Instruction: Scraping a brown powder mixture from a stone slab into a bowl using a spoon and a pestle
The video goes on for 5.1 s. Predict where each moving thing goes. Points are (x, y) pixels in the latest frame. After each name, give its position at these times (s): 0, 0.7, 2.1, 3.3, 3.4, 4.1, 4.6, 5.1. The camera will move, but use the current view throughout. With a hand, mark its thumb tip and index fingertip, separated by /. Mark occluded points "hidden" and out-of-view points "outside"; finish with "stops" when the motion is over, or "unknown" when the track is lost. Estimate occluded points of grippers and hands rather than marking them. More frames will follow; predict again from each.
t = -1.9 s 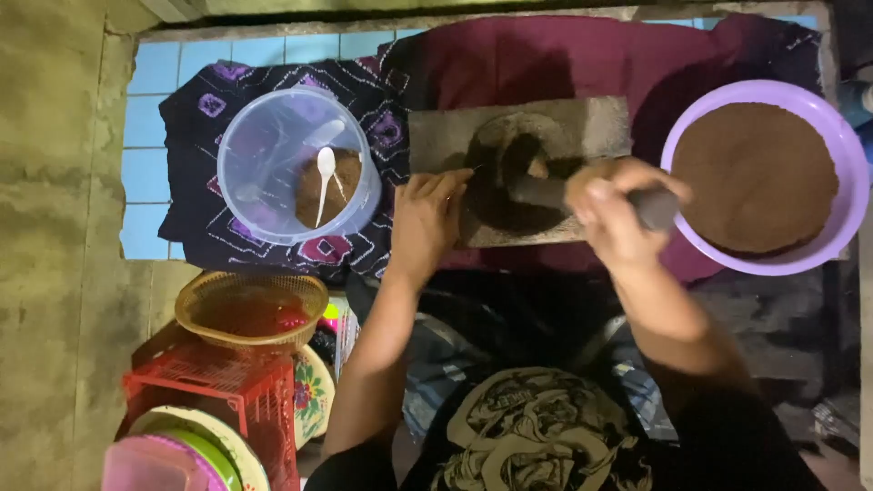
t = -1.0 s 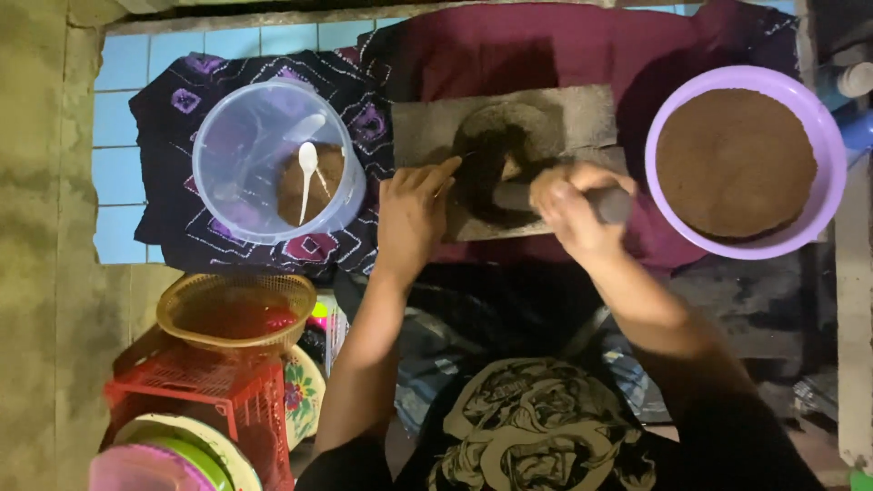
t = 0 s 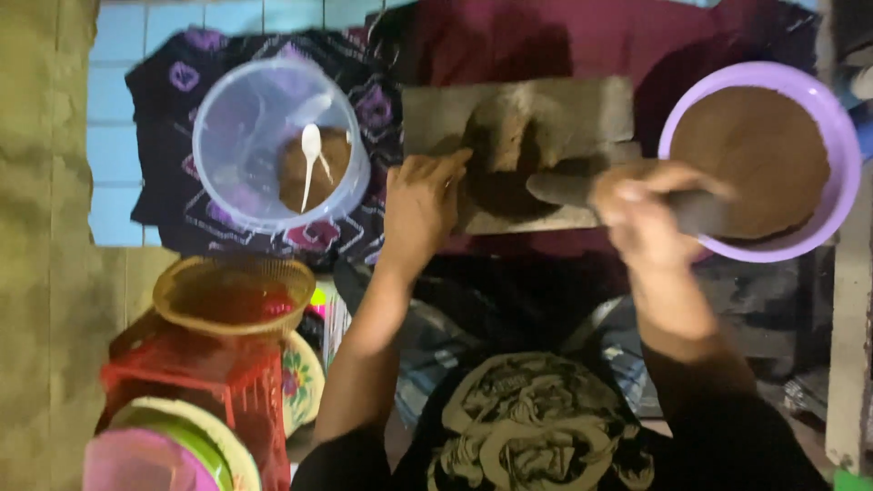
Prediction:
dark cylindrical pestle: (621, 199) (591, 171) (598, 190) (599, 190) (589, 172) (605, 155) (613, 182) (601, 187)
left hand: (459, 171)/(468, 156) (457, 169)/(470, 152) (455, 169)/(487, 151) (459, 165)/(468, 153) (457, 161)/(467, 151) (458, 162)/(465, 151) (460, 158)/(467, 150) (502, 140)/(512, 154)
right hand: (603, 186)/(619, 202) (583, 156)/(593, 169) (556, 162)/(575, 193) (604, 178)/(623, 204) (574, 152)/(585, 171) (612, 130)/(627, 148) (608, 171)/(615, 194) (587, 169)/(613, 200)

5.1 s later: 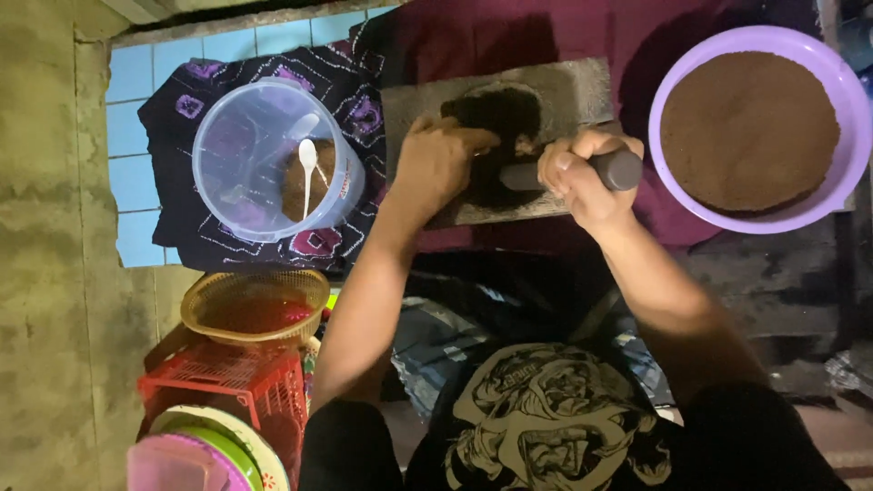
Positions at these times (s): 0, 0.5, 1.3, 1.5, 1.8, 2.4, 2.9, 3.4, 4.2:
dark cylindrical pestle: (569, 173) (605, 176) (586, 171) (569, 153) (576, 150) (585, 166) (587, 175) stops
left hand: (476, 137)/(489, 149) (454, 176)/(465, 159) (441, 166)/(448, 153) (441, 162)/(446, 151) (443, 165)/(448, 153) (455, 148)/(465, 134) (459, 186)/(456, 179) (479, 148)/(484, 140) (447, 152)/(449, 148)
right hand: (552, 157)/(584, 185) (633, 173)/(645, 191) (595, 166)/(620, 189) (554, 134)/(583, 161) (562, 134)/(584, 162) (573, 153)/(593, 180) (565, 162)/(593, 192) (568, 162)/(592, 195) (573, 167)/(593, 194)

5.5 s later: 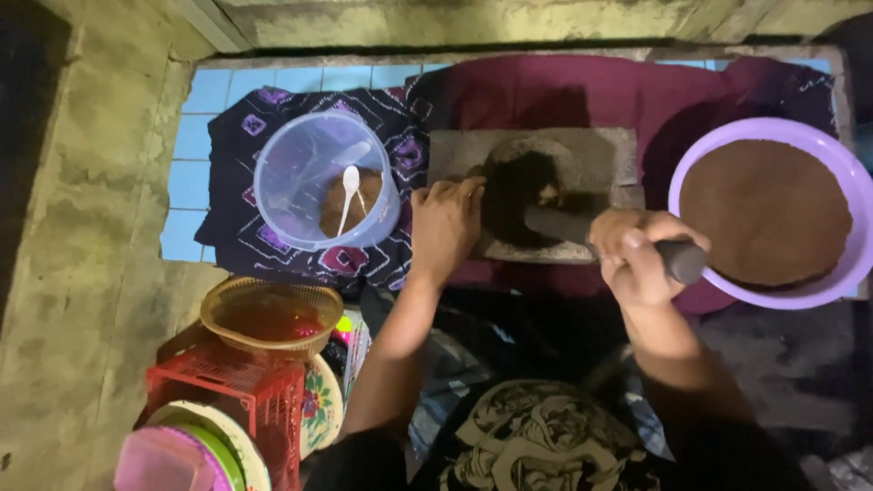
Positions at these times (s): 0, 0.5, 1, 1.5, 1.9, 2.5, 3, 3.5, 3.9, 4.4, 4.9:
dark cylindrical pestle: (611, 239) (603, 218) (600, 208) (608, 191) (608, 183) (588, 201) (603, 183) (625, 190) (602, 193) (617, 199) (622, 192)
left hand: (480, 188)/(483, 183) (481, 188)/(483, 182) (481, 188)/(483, 184) (483, 189)/(484, 185) (482, 188)/(483, 184) (478, 186)/(482, 178) (481, 189)/(484, 183) (479, 194)/(484, 186) (479, 191)/(481, 182) (482, 196)/(492, 173) (484, 219)/(504, 188)
right hand: (621, 232)/(636, 258) (615, 204)/(630, 221) (592, 183)/(603, 210) (588, 157)/(599, 191) (600, 143)/(612, 170) (575, 171)/(593, 182) (597, 148)/(604, 173) (679, 188)/(685, 175) (627, 205)/(635, 181) (666, 200)/(677, 213) (673, 185)/(689, 217)

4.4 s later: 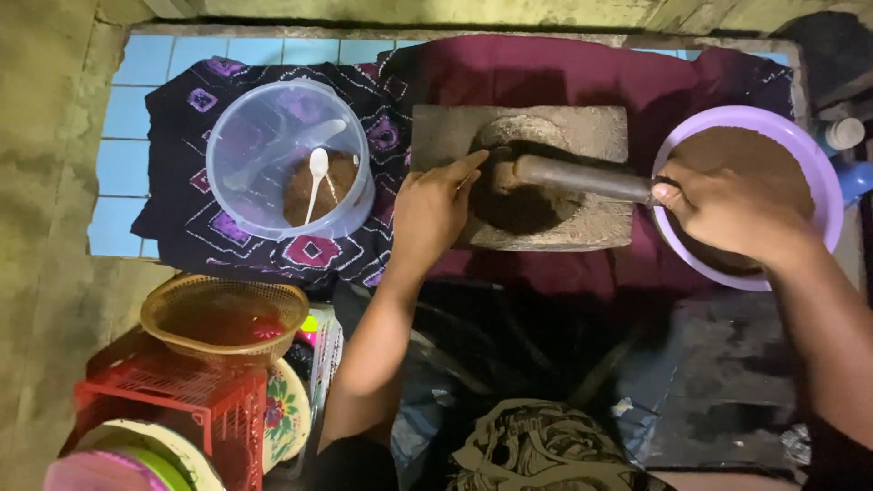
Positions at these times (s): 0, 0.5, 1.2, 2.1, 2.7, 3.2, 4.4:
left hand: (472, 177)/(483, 152) (473, 203)/(497, 168) (475, 192)/(496, 166) (502, 187)/(515, 168) (487, 193)/(511, 167) (484, 183)/(507, 160) (468, 172)/(461, 139)
right hand: (661, 183)/(668, 197) (663, 170)/(677, 203) (662, 167)/(671, 201) (660, 169)/(669, 200) (657, 168)/(660, 199) (658, 169)/(647, 180) (648, 169)/(670, 202)

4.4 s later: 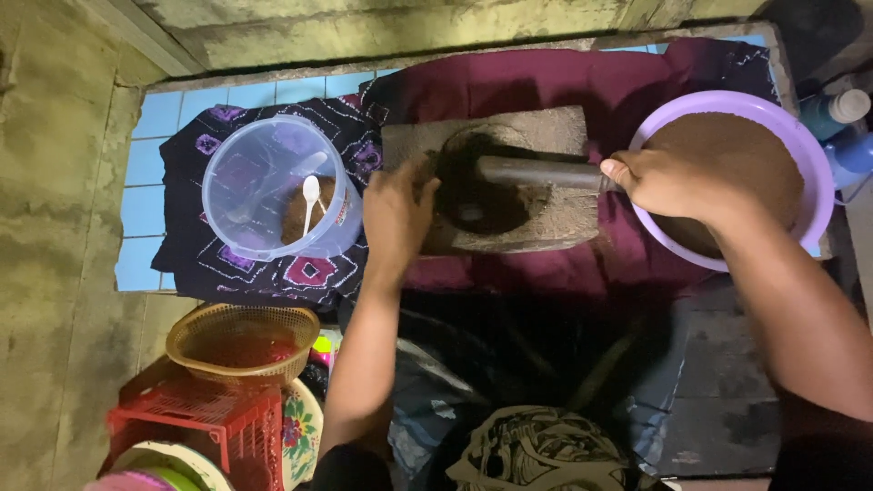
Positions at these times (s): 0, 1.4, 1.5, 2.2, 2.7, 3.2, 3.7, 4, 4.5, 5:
dark cylindrical pestle: (562, 175) (629, 165) (612, 173) (582, 179) (584, 179) (600, 187) hidden hidden hidden hidden
metal spoon: (447, 200) (445, 171) (445, 171) (467, 190) (465, 189) (455, 186) (454, 180) (471, 168) (501, 149) (500, 174)
left hand: (433, 183)/(422, 153) (640, 93)/(613, 90) (619, 83)/(598, 106) (443, 154)/(449, 152) (440, 156)/(440, 153) (432, 160)/(413, 132) (425, 153)/(428, 140) (433, 128)/(435, 128) (435, 160)/(396, 109) (453, 166)/(427, 121)
right hand: (606, 163)/(633, 192) (612, 229)/(614, 227) (603, 232)/(608, 231) (578, 228)/(588, 237) (582, 236)/(589, 244) (591, 158)/(591, 158) (473, 138)/(459, 116) (463, 156)/(467, 157) (517, 149)/(500, 154) (515, 182)/(513, 191)

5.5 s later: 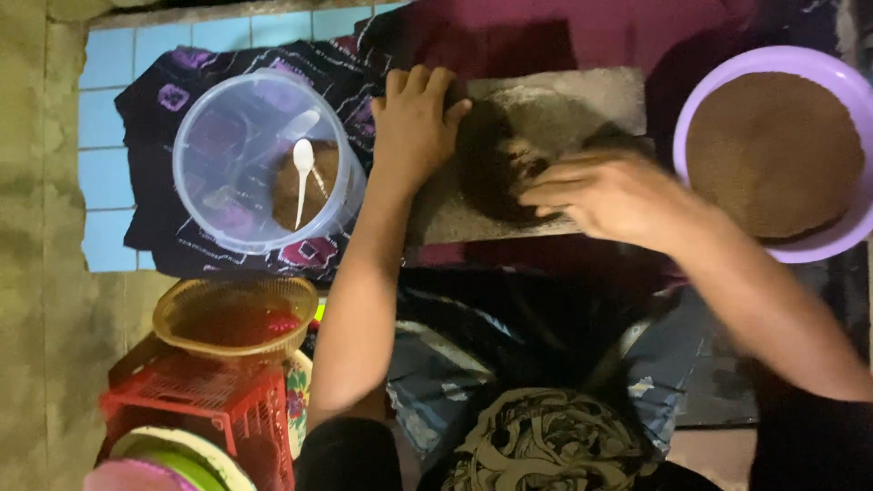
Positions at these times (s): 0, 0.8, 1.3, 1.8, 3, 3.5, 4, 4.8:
metal spoon: (539, 153) (543, 161) (528, 152) hidden (510, 187) (513, 199) (517, 212) (523, 179)
left hand: (467, 105)/(449, 83) (477, 116)/(451, 79) (476, 113)/(450, 75) (472, 113)/(450, 72) (475, 134)/(450, 97) stops
right hand: (559, 204)/(521, 204) (579, 146)/(587, 152) (543, 153)/(542, 170) (538, 183)/(502, 187) (537, 202)/(509, 197) (540, 187)/(525, 190) (529, 235)/(528, 234) (540, 161)/(529, 177)

